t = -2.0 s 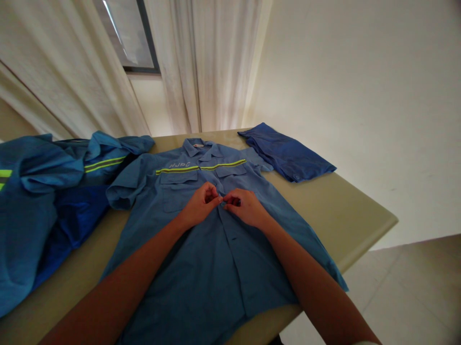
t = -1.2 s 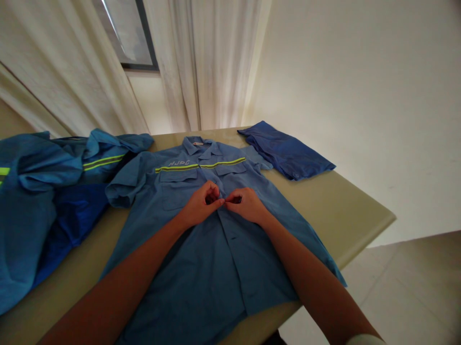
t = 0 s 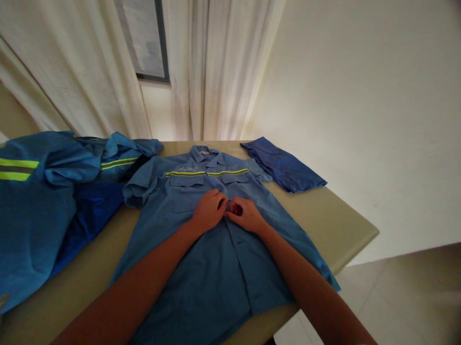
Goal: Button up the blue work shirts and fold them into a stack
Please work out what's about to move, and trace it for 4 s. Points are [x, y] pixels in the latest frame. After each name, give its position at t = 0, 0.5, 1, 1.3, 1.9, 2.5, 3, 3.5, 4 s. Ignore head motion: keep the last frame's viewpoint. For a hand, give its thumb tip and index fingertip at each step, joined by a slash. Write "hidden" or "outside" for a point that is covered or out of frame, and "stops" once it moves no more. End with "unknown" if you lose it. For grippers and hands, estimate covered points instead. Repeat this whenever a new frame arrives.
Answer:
blue short-sleeved work shirt with thin yellow stripe: [223, 220] [219, 211] [213, 196] [218, 199] stops
left hand: [227, 200]/[226, 205] [215, 192]/[216, 186] [208, 176]/[208, 174] [211, 182]/[213, 181] [226, 209]/[226, 210] [227, 213]/[230, 211] [229, 207]/[231, 208] [227, 208]/[230, 210] [225, 205]/[227, 204]
right hand: [224, 215]/[231, 213] [235, 217]/[232, 210] [237, 204]/[232, 196] [239, 199]/[234, 198] [232, 207]/[234, 202] [243, 200]/[235, 199] [242, 203]/[241, 201] [233, 207]/[231, 203] [229, 205]/[227, 204]

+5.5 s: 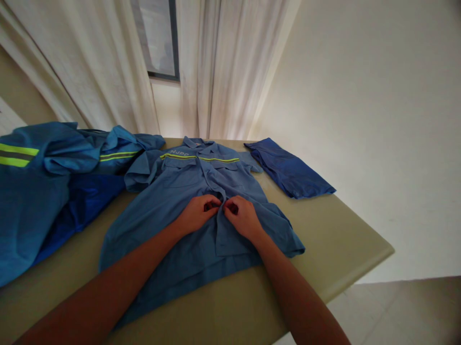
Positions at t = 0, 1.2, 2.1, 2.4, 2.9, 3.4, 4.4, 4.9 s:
left hand: [218, 210]/[221, 208] [222, 208]/[220, 209] [218, 205]/[218, 202] [219, 205]/[219, 203] [217, 202]/[216, 197] stops
right hand: [226, 210]/[224, 209] [224, 210]/[223, 209] [222, 210]/[220, 205] [222, 209]/[219, 207] [220, 208]/[215, 206] stops

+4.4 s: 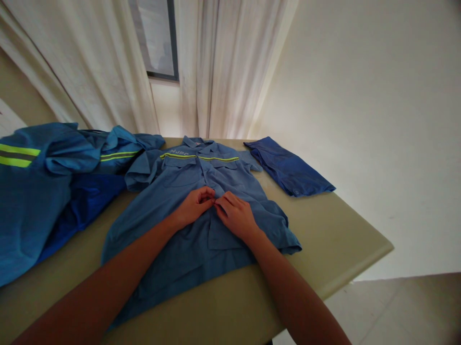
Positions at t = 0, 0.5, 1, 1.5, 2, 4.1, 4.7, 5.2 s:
blue short-sleeved work shirt with thin yellow stripe: [210, 195] [210, 195] [210, 194] [210, 195] [210, 196] [220, 238] [218, 233] [214, 232]
left hand: [217, 202]/[215, 199] [215, 201]/[214, 197] [217, 202]/[213, 197] [218, 198]/[210, 195] [219, 202]/[211, 197] outside/[159, 335] [212, 185]/[213, 177] [203, 180]/[210, 176]
right hand: [218, 206]/[215, 206] [220, 206]/[215, 206] [216, 206]/[220, 209] [216, 206]/[217, 208] [216, 204]/[219, 208] [329, 298]/[319, 261] outside [211, 241]/[201, 213]

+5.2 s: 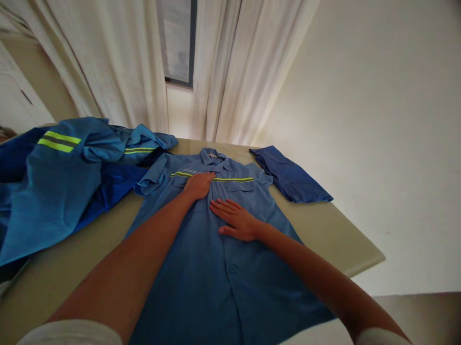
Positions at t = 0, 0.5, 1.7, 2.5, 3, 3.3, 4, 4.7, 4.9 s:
blue short-sleeved work shirt with thin yellow stripe: [218, 227] [221, 228] [217, 211] [215, 208] [216, 208] [216, 203] [218, 223] stops
left hand: [211, 179]/[216, 177] [223, 181]/[217, 179] [201, 159]/[209, 155] [201, 157]/[202, 149] [200, 156]/[200, 153] [201, 156]/[203, 154] [210, 174]/[208, 166] unknown
right hand: [217, 234]/[209, 208] outside/[211, 302] [225, 164]/[222, 160] [219, 155]/[221, 155] [222, 157]/[224, 155] [228, 155]/[226, 153] [213, 168]/[218, 161] stops

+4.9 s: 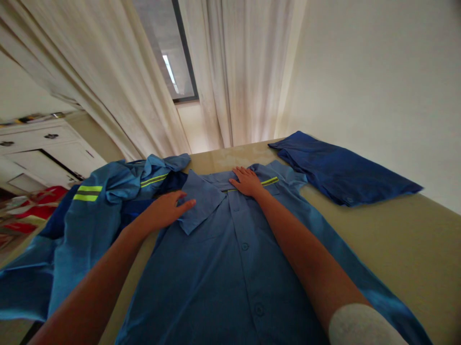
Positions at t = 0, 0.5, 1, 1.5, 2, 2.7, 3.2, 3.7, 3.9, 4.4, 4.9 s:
left hand: [196, 202]/[190, 201] [176, 204]/[170, 211] [187, 203]/[180, 197] [264, 190]/[257, 178] [263, 189]/[253, 174] [254, 183]/[249, 184] [245, 179]/[241, 186] [241, 181]/[235, 188] [244, 181]/[240, 182] [239, 182]/[231, 171] [237, 180]/[240, 176]

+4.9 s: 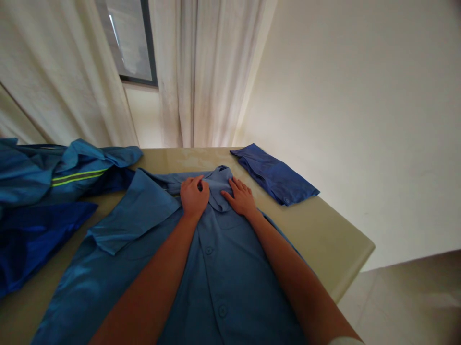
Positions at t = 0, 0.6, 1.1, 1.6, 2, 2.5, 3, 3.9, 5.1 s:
blue short-sleeved work shirt with thin yellow stripe: [206, 251] [206, 250] [208, 250] [208, 251] [207, 250] [205, 251] [206, 247] [202, 246] [207, 267]
left hand: [202, 182]/[205, 178] [173, 173]/[158, 162] [183, 175]/[174, 168] [206, 185]/[207, 172] [207, 176]/[206, 172] [208, 185]/[205, 180] [205, 184]/[204, 177] [207, 187]/[208, 181] [179, 320]/[187, 270]
right hand: [223, 192]/[229, 180] [222, 190]/[228, 178] [222, 190]/[228, 179] [225, 188]/[229, 174] [225, 188]/[229, 177] [223, 189]/[228, 178] [225, 209]/[223, 209] [211, 181]/[217, 173] [327, 313]/[323, 293]

